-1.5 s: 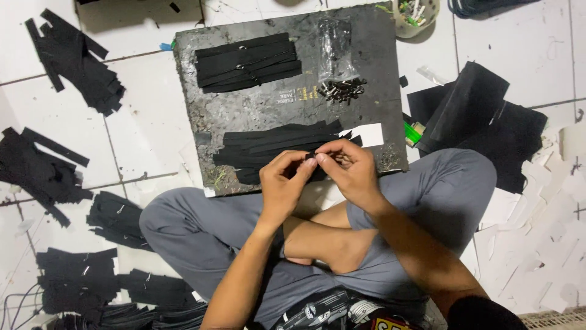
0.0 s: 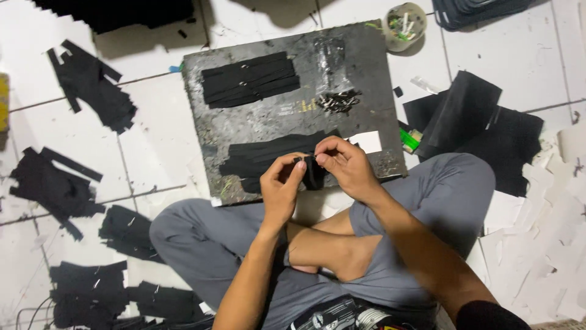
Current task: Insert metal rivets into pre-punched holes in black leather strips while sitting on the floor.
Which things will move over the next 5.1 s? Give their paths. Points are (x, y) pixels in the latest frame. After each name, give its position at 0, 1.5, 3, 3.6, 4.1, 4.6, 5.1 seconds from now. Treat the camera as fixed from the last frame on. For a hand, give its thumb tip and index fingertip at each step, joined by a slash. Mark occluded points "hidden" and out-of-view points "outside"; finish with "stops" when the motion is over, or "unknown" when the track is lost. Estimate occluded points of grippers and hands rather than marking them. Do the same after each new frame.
black strip: (312, 171) (306, 174) (302, 178) (304, 178) (308, 177) (308, 178) (307, 183)
small metal rivet: (311, 155) (317, 159) (307, 168) (306, 166) (308, 165) (302, 168) (304, 161)
left hand: (304, 162)/(305, 161) (302, 166)/(302, 165) (305, 172)/(303, 174) (305, 171)/(304, 173) (299, 167)/(299, 169) (302, 170)/(302, 171) (304, 173)/(305, 170)
right hand: (319, 156)/(317, 153) (323, 156)/(318, 152) (317, 171)/(313, 166) (315, 169)/(310, 162) (315, 164)/(312, 159) (311, 166)/(305, 164) (313, 167)/(312, 164)

